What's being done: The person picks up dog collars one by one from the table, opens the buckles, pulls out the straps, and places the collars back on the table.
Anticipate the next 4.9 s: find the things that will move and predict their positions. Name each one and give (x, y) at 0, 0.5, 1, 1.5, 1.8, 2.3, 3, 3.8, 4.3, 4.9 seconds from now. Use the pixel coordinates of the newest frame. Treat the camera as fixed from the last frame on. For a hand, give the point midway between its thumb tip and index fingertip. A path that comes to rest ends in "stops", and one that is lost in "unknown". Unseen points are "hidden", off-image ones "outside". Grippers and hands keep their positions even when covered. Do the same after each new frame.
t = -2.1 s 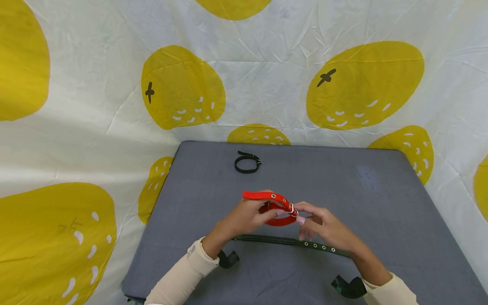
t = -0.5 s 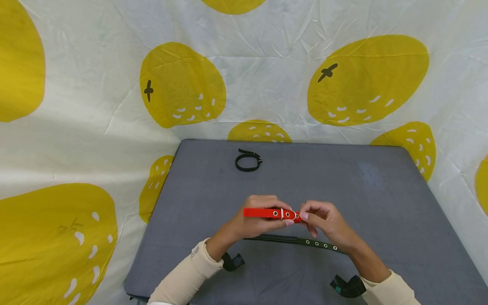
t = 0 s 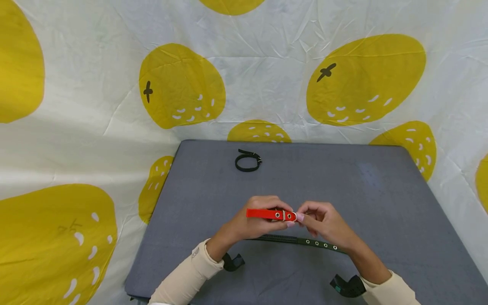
red dog collar: (278, 215) (282, 215) (285, 218) (289, 216) (287, 215) (285, 217) (286, 212) (289, 213) (289, 213) (298, 209)
left hand: (296, 222) (299, 221) (301, 222) (298, 221) (298, 220) (298, 221) (293, 217) (294, 218) (293, 215) (292, 209)
right hand: (303, 221) (307, 220) (312, 220) (316, 216) (308, 215) (309, 220) (307, 215) (314, 218) (314, 216) (324, 208)

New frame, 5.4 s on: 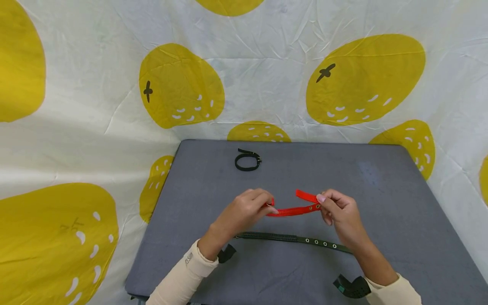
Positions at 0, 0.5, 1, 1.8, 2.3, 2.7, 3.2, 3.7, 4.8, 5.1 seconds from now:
red dog collar: (294, 211) (293, 210) (291, 205) (282, 211) (291, 214) stops
left hand: (279, 211) (259, 197) (235, 188) (228, 201) (236, 206) (232, 209) (229, 210) (231, 195) (256, 157) (252, 161)
right hand: (325, 204) (342, 196) (342, 191) (347, 207) (361, 218) (356, 224) (355, 226) (349, 208) (263, 163) (263, 163)

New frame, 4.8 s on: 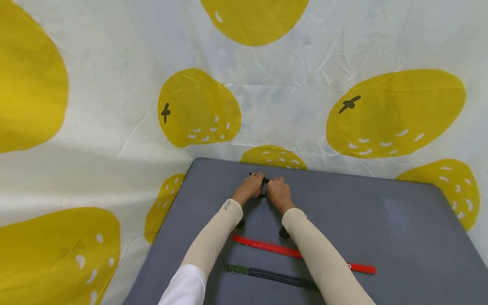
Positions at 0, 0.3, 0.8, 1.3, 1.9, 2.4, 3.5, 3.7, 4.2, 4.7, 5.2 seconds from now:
black dog collar: (263, 186) (263, 192) (268, 194) (276, 199) (284, 232) (285, 251) (290, 261) stops
left hand: (268, 181) (264, 185) (273, 185) (281, 189) (290, 225) (298, 246) (304, 265) (304, 264) (305, 265) (303, 265) (303, 268)
right hand: (275, 188) (276, 188) (282, 188) (289, 191) (301, 228) (304, 249) (315, 268) (320, 269) (311, 271) (325, 275) (311, 277)

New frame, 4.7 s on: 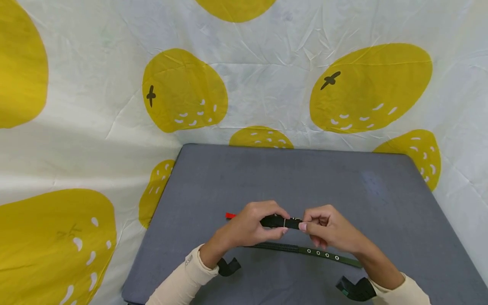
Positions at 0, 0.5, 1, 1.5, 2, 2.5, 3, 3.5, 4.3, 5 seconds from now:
black dog collar: (283, 222) (283, 224) (283, 224) (284, 225) (284, 219) (285, 216) (289, 214) (291, 217) (293, 217) (291, 220)
left hand: (293, 227) (293, 231) (292, 229) (293, 231) (287, 223) (285, 220) (289, 218) (289, 218) (288, 220) (289, 228)
right hand: (312, 233) (301, 236) (310, 235) (303, 235) (307, 229) (301, 218) (299, 215) (294, 219) (299, 216) (298, 220)

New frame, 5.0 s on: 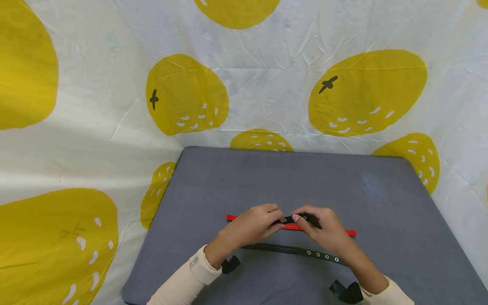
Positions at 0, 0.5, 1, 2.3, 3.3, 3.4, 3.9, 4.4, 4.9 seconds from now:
black dog collar: (290, 219) (279, 214) (275, 216) (272, 216) (276, 220) (277, 220) (278, 225) stops
right hand: (297, 219) (297, 220) (303, 228) (302, 223) (300, 225) (300, 226) (300, 229) (309, 228) (301, 229)

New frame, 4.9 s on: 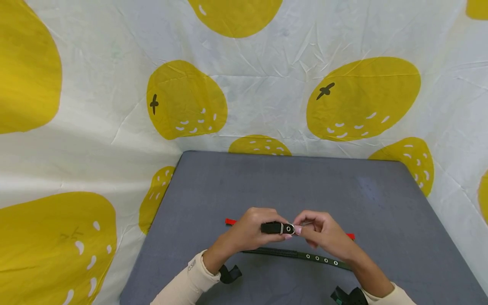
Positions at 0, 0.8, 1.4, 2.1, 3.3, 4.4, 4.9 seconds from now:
black dog collar: (281, 228) (280, 229) (281, 228) (282, 229) (281, 226) (285, 224) (285, 214)
left hand: (295, 236) (292, 236) (294, 236) (292, 235) (291, 229) (281, 219) (261, 200)
right hand: (301, 232) (305, 234) (301, 236) (307, 237) (301, 233) (307, 220) (320, 206)

